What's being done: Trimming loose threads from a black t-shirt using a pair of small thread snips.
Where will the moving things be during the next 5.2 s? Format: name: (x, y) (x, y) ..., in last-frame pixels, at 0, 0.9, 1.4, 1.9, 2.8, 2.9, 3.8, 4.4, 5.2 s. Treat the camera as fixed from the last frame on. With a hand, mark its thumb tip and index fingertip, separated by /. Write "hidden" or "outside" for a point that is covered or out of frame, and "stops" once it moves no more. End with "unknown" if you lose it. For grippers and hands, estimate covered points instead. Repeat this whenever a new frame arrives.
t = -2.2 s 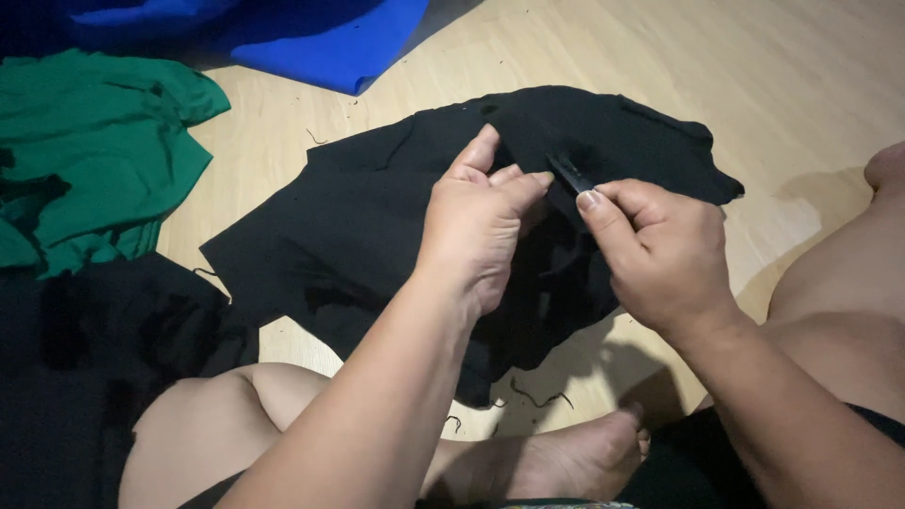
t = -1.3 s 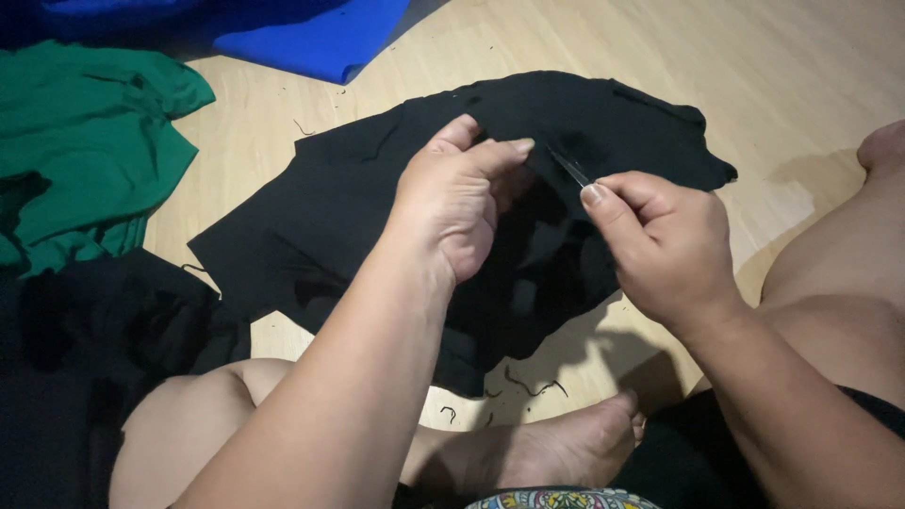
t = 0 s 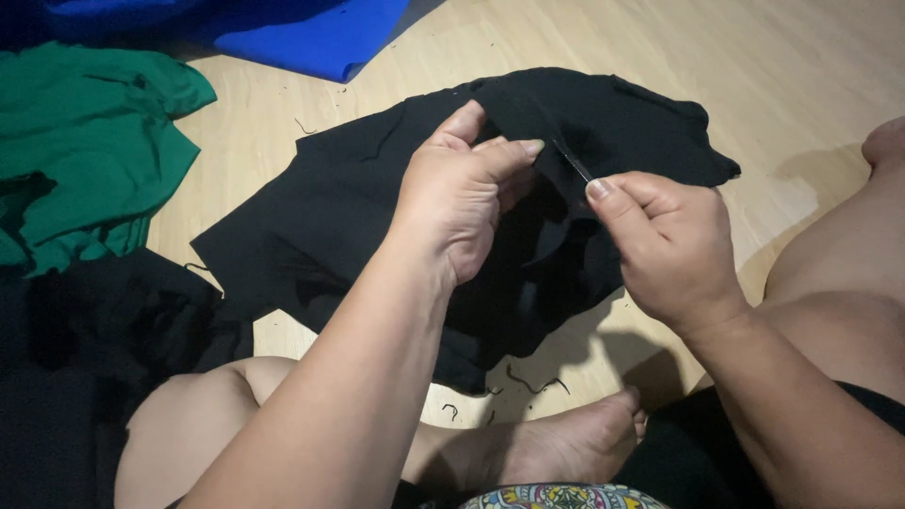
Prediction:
left hand: (537, 151)/(472, 109) (534, 133)/(487, 112) (545, 154)/(497, 114) (539, 156)/(498, 112) (545, 160)/(480, 116) (544, 164)/(479, 118) (543, 161)/(518, 126) (546, 162)/(508, 116) (535, 167)/(516, 119)
right hand: (609, 181)/(578, 201) (612, 183)/(581, 205) (610, 188)/(579, 220) (610, 190)/(589, 229) (612, 191)/(591, 236) (606, 193)/(589, 237) (603, 195)/(579, 234) (606, 191)/(592, 237) (608, 191)/(591, 236)

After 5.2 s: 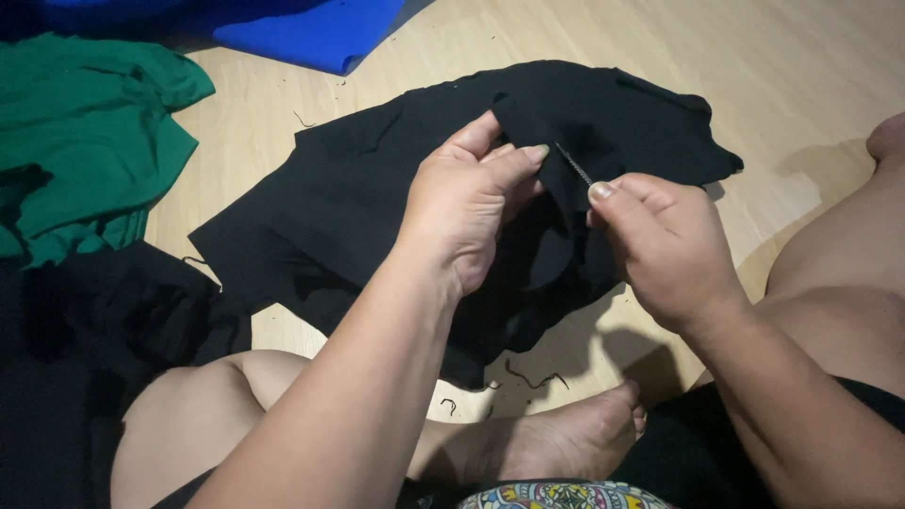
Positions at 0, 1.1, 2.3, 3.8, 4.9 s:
left hand: (534, 161)/(515, 112) (534, 163)/(513, 113) (552, 151)/(542, 113) (542, 170)/(547, 144) (521, 149)/(517, 137)

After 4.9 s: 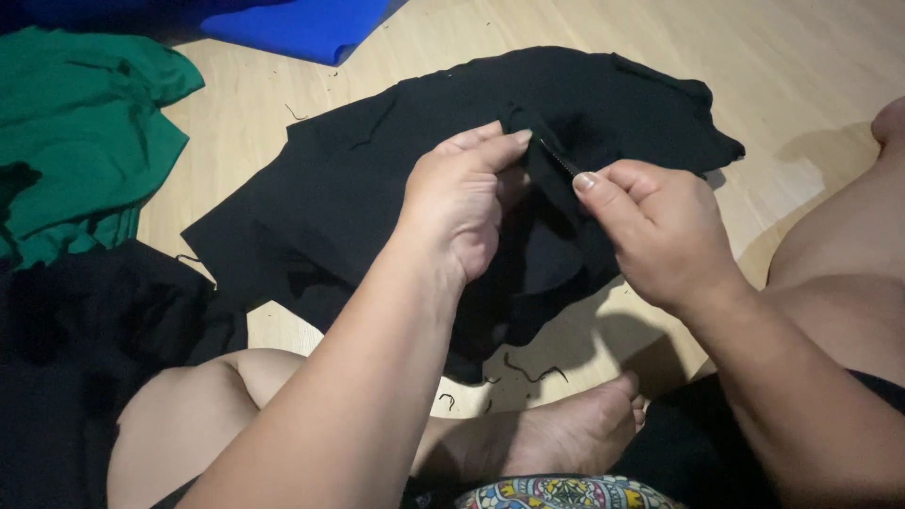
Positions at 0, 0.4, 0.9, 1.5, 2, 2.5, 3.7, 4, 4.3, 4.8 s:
black t-shirt: (520, 219) (518, 219) (518, 220) (520, 218) (516, 216) (515, 220) (480, 212) (500, 218) (515, 235) (508, 219)
small black thread snips: (566, 164) (572, 161) (572, 166) (579, 163) (588, 172) (585, 171) (549, 223) (550, 135) (548, 137) (575, 106)
left hand: (517, 140)/(513, 127) (516, 137)/(511, 125) (521, 140)/(522, 126) (525, 140)/(527, 124) (503, 129)/(494, 118) (472, 122)/(463, 110) (385, 140)/(385, 126) (444, 141)/(411, 111) (488, 132)/(507, 138) (472, 129)/(482, 117)
right hand: (591, 185)/(583, 212) (596, 182)/(586, 216) (596, 186)/(584, 229) (602, 183)/(591, 228) (612, 199)/(594, 227) (623, 185)/(579, 200) (563, 238)/(560, 219) (560, 171)/(554, 139) (557, 176)/(563, 133) (556, 178)/(554, 154)

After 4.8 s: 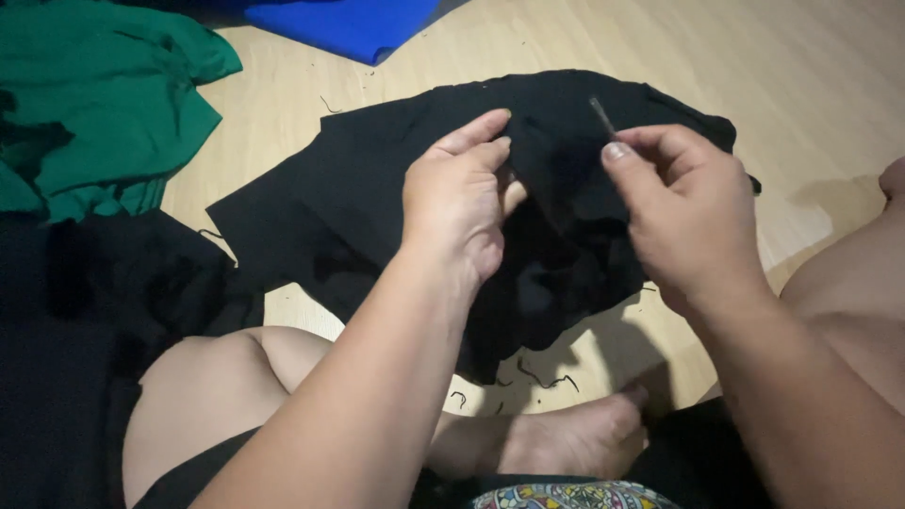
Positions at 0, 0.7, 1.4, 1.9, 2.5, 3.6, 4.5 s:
black t-shirt: (530, 226) (535, 221) (532, 236) (535, 235) (503, 228) (527, 241) (526, 237)
small black thread snips: (607, 124) (624, 134) (601, 186) (591, 194) (617, 176) (623, 145) (584, 195)
left hand: (505, 137)/(514, 126) (527, 172)/(520, 126) (530, 188)/(507, 196) (536, 209)/(515, 206) (421, 112)/(443, 129) (525, 159)/(522, 171) (499, 163)/(501, 168)
right hand: (582, 191)/(582, 168) (582, 166)/(580, 176) (567, 214)/(567, 220) (568, 205)/(559, 215) (581, 192)/(579, 206) (645, 166)/(622, 166) (607, 211)/(598, 217)

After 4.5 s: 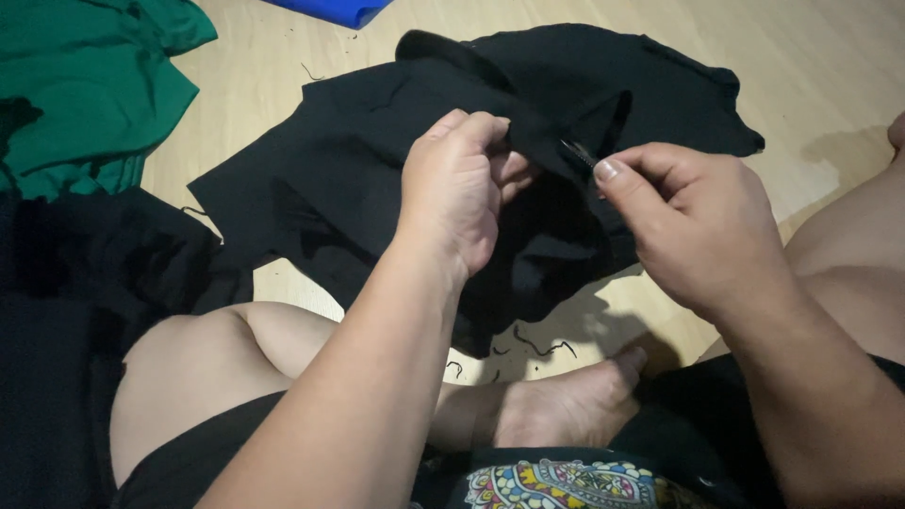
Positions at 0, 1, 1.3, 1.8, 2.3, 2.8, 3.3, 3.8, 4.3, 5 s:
black t-shirt: (526, 205) (525, 218) (528, 216) (531, 214) (540, 217) (537, 220) (536, 220) (532, 212) (537, 217) (540, 214)
left hand: (496, 126)/(498, 131) (542, 148)/(538, 133) (549, 149)/(544, 142) (551, 152)/(550, 138) (560, 166)/(554, 143) (551, 143)/(536, 155) (546, 135)/(541, 148) (533, 137)/(524, 119) (553, 147)/(550, 145) (543, 133)/(535, 116)

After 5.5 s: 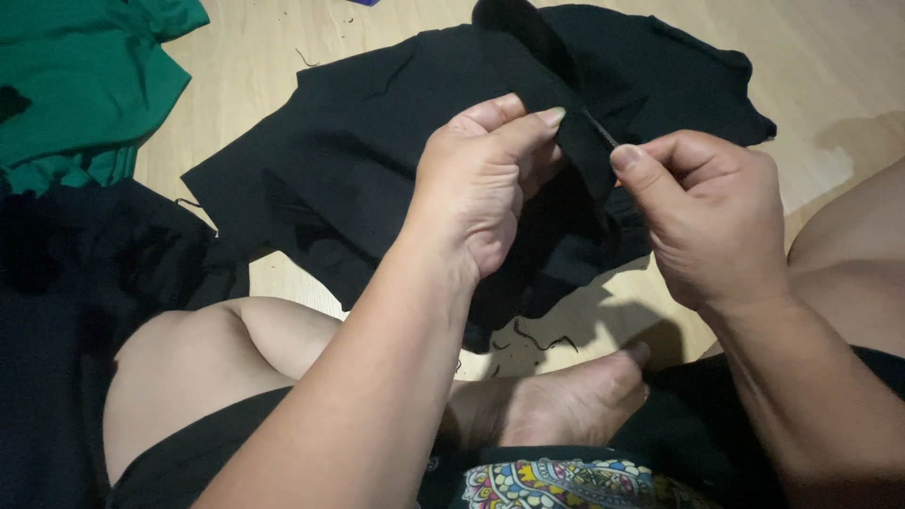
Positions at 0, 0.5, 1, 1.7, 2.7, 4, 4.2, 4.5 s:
small black thread snips: (605, 133) (603, 123) (608, 130) (590, 124) (578, 125) (580, 131) (583, 125) (585, 123)
left hand: (547, 121)/(540, 101) (559, 128)/(557, 115) (530, 114)/(522, 114) (541, 122)/(539, 100) (529, 116)/(525, 95) (522, 98)/(527, 98) (531, 102)/(539, 107) (537, 103)/(544, 112)
right hand: (626, 158)/(615, 173) (625, 153)/(614, 159) (629, 155)/(621, 163) (611, 146)/(611, 152) (594, 146)/(600, 145) (597, 155)/(603, 162) (600, 150)/(606, 158) (606, 149)/(605, 163)

